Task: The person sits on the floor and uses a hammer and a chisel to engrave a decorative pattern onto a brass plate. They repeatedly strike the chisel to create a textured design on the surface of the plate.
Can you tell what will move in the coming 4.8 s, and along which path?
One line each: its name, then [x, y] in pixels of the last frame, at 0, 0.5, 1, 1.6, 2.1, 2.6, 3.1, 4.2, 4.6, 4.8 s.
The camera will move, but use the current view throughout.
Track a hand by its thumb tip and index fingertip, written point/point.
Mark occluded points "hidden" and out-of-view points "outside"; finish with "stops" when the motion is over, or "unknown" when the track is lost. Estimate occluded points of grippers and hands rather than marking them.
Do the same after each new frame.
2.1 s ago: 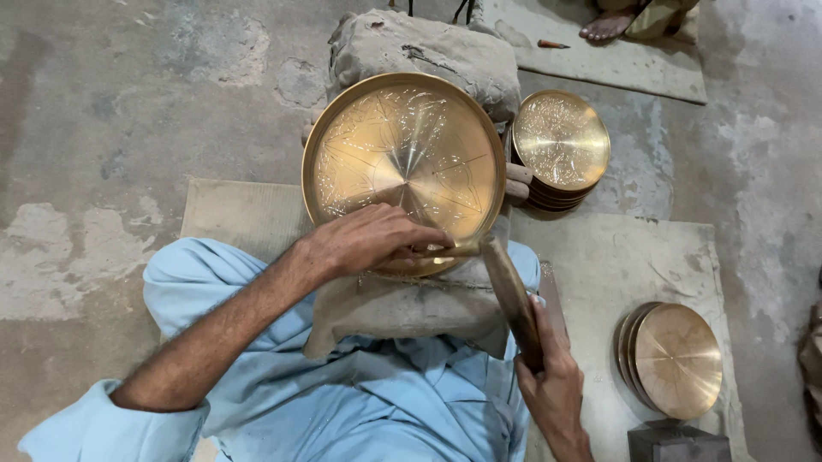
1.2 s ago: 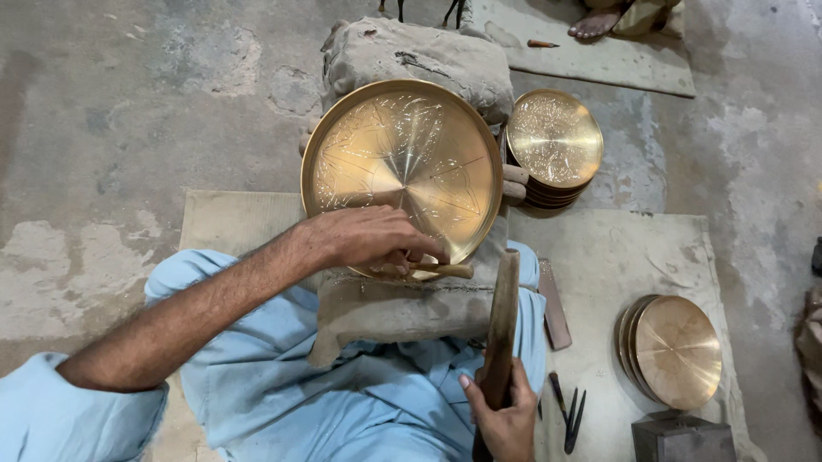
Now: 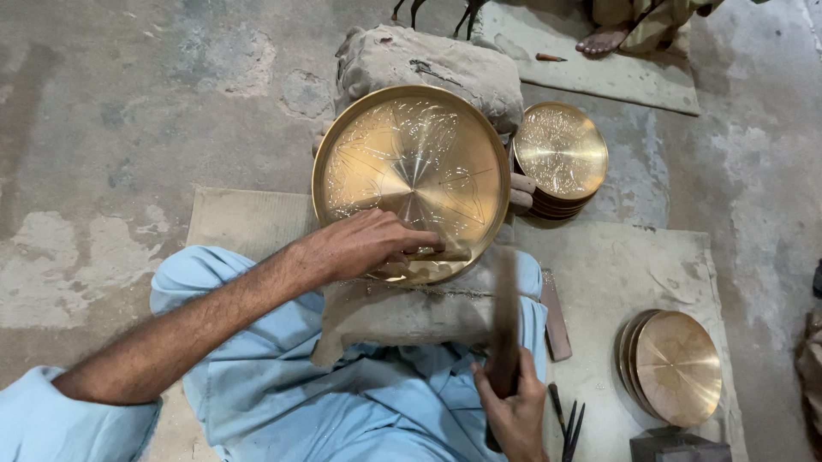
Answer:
long wooden mallet stick: [503, 349] [510, 350] [522, 346] [492, 355] [492, 357] [490, 380] [493, 376] [476, 176] [516, 185] [509, 189]
small wooden-handled chisel: [430, 257] [428, 255] [425, 253] [427, 257] [423, 269] [420, 278] [404, 202] [364, 212] stops
left hand: [405, 266]/[437, 244] [405, 254]/[442, 232] [401, 257]/[432, 240] [400, 261]/[436, 242] [401, 274]/[436, 260] [397, 270]/[429, 267] [395, 224]/[420, 193] [369, 240]/[360, 195] stops
right hand: [476, 366]/[497, 348] [472, 362]/[494, 341] [476, 364]/[494, 346] [466, 379]/[488, 355] [463, 381]/[490, 362] [456, 391]/[479, 375] [468, 393]/[490, 377] [505, 229]/[499, 160] [503, 205]/[469, 149] [506, 208]/[481, 152]

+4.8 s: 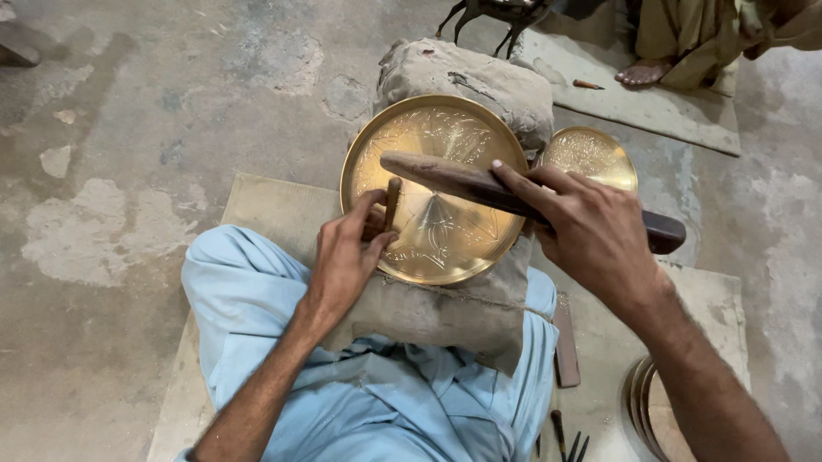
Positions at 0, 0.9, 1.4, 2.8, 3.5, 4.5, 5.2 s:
long wooden mallet stick: [533, 199] [563, 188] [556, 185] [515, 156] [532, 158] [541, 208] [522, 176]
small wooden-handled chisel: [390, 212] [421, 215] [428, 216] [399, 219] [328, 174] [385, 199] [392, 200]
left hand: [391, 235]/[385, 193] [426, 241]/[425, 198] [420, 238]/[429, 196] [417, 241]/[395, 207] [359, 185]/[319, 162] [395, 226]/[378, 179] [390, 224]/[397, 180]
right hand: [529, 217]/[509, 161] [558, 243]/[581, 184] [576, 237]/[567, 166] [533, 174]/[484, 137] [517, 195]/[535, 169] [502, 267]/[515, 236] [523, 223]/[528, 155]

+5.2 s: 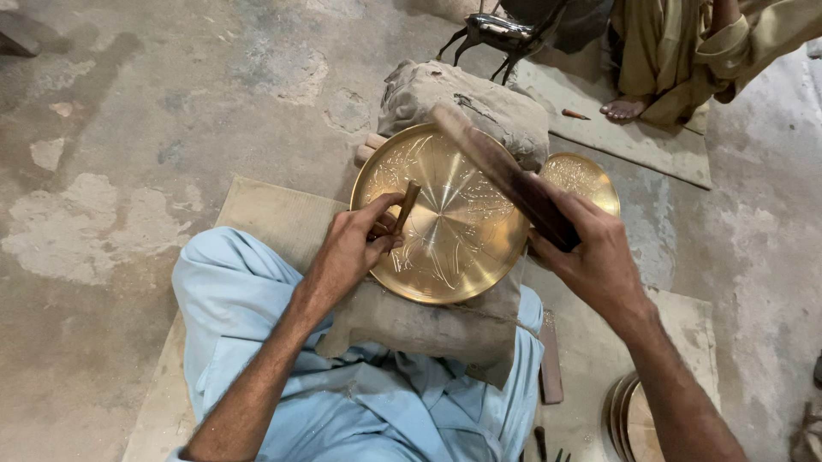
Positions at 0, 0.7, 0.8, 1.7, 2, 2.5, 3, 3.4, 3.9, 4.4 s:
long wooden mallet stick: [529, 199] [519, 191] [522, 201] [518, 196] [533, 207] [541, 239] [542, 247] [544, 229] [536, 236] [535, 202]
small wooden-handled chisel: [403, 214] [397, 211] [397, 212] [388, 216] [394, 219] [420, 218] [427, 222] [427, 218] [410, 212] [408, 211]
left hand: [400, 238]/[409, 196] [397, 237]/[391, 195] [397, 237]/[391, 199] [391, 243]/[382, 205] [398, 245]/[387, 203] [409, 240]/[423, 199] [412, 246]/[431, 204] [406, 242]/[428, 202] [404, 238]/[409, 195] [401, 234]/[407, 193]
right hand: [528, 243]/[536, 180] [532, 223]/[513, 161] [534, 225]/[505, 167] [529, 218]/[500, 167] [542, 223]/[504, 173] [543, 265]/[534, 207] [550, 281]/[547, 217] [547, 279]/[545, 216] [532, 254]/[533, 197] [542, 243]/[539, 175]

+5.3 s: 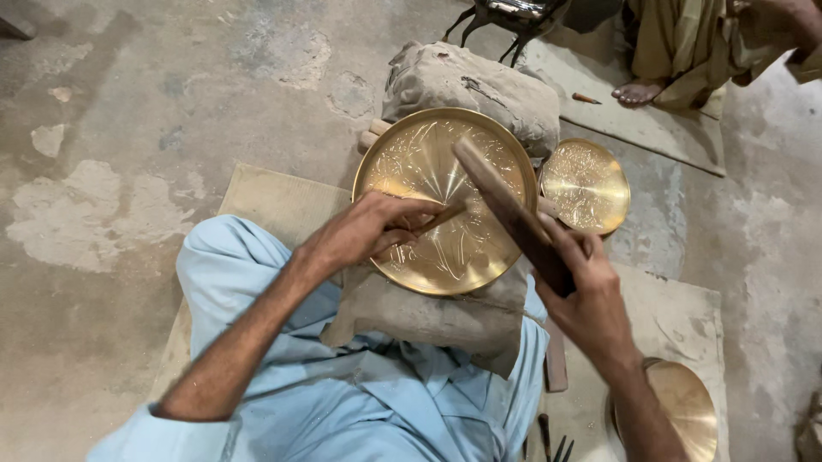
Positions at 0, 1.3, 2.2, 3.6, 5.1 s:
long wooden mallet stick: [532, 241] [528, 278] [538, 271] [518, 268] [526, 182]
small wooden-handled chisel: [434, 222] [421, 207] [433, 217] [375, 201] [361, 213]
left hand: [413, 243]/[442, 208] [412, 232]/[424, 186] [412, 240]/[435, 199] [388, 223]/[368, 187] [378, 231]/[352, 200]
right hand: [532, 274]/[543, 216] [530, 308]/[539, 249] [537, 300]/[550, 237] [512, 305]/[529, 248] [524, 189]/[490, 153]

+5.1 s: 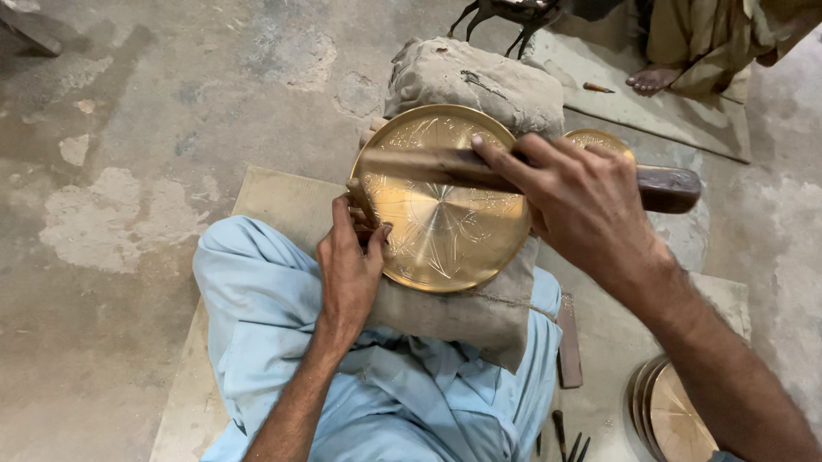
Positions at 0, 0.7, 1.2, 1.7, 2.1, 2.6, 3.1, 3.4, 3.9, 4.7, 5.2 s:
long wooden mallet stick: [527, 173] [538, 179] [540, 185] [528, 167] [517, 170] [515, 166] [514, 165] [531, 187] [494, 300] [451, 332] [492, 286]
small wooden-handled chisel: [365, 209] [382, 204] [393, 209] [393, 207] [394, 206] [393, 204] [385, 209] [382, 205] [312, 245] [340, 238] [302, 232]
left hand: [382, 226]/[355, 196] [393, 227]/[376, 189] [399, 231]/[387, 191] [399, 230]/[388, 188] [399, 230]/[389, 190] [396, 232]/[389, 192] [397, 233]/[377, 197] [389, 230]/[376, 190] [333, 245]/[338, 243] [363, 238]/[361, 251] [312, 231]/[311, 221]
right hand: [525, 180]/[488, 145] [525, 185]/[490, 138] [530, 198]/[496, 148] [541, 202]/[527, 131] [535, 212]/[514, 147] [528, 205]/[504, 146] [533, 199]/[499, 147] [538, 201]/[501, 154] [513, 320]/[505, 285] [459, 365]/[447, 330] [483, 308]/[502, 282]

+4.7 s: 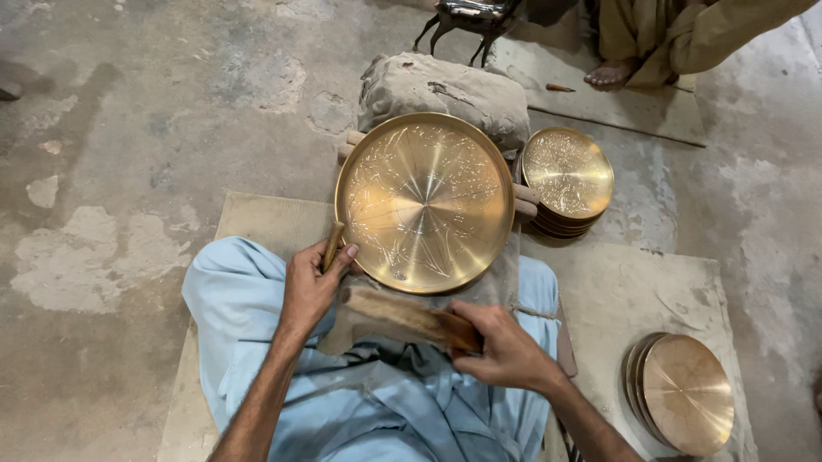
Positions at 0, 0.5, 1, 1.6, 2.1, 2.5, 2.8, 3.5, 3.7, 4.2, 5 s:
long wooden mallet stick: [450, 329] [484, 279] [551, 248] [480, 201] [498, 178] [455, 179] [436, 168] [449, 189] [473, 187] [476, 204] [409, 249]
small wooden-handled chisel: [331, 250] [294, 248] [352, 231] [366, 232] [367, 228] [357, 236] [356, 237] [360, 252] [360, 253] [359, 262] hidden
left hand: [354, 248]/[353, 261] [304, 245]/[301, 237] [373, 247]/[350, 212] [385, 247]/[356, 220] [385, 244]/[361, 218] [384, 254]/[352, 238] [383, 252]/[353, 240] [384, 259]/[347, 247] [386, 262]/[351, 249] [387, 263]/[355, 255] [388, 269]/[367, 255]
right hand: [461, 359]/[445, 327] [477, 302]/[492, 275] [479, 298]/[491, 281] [492, 239]/[488, 181] [506, 189]/[470, 154] [465, 186]/[430, 150] [457, 180]/[422, 141] [452, 195]/[406, 170] [457, 199]/[410, 178] [451, 219]/[409, 197] [426, 253]/[378, 225]

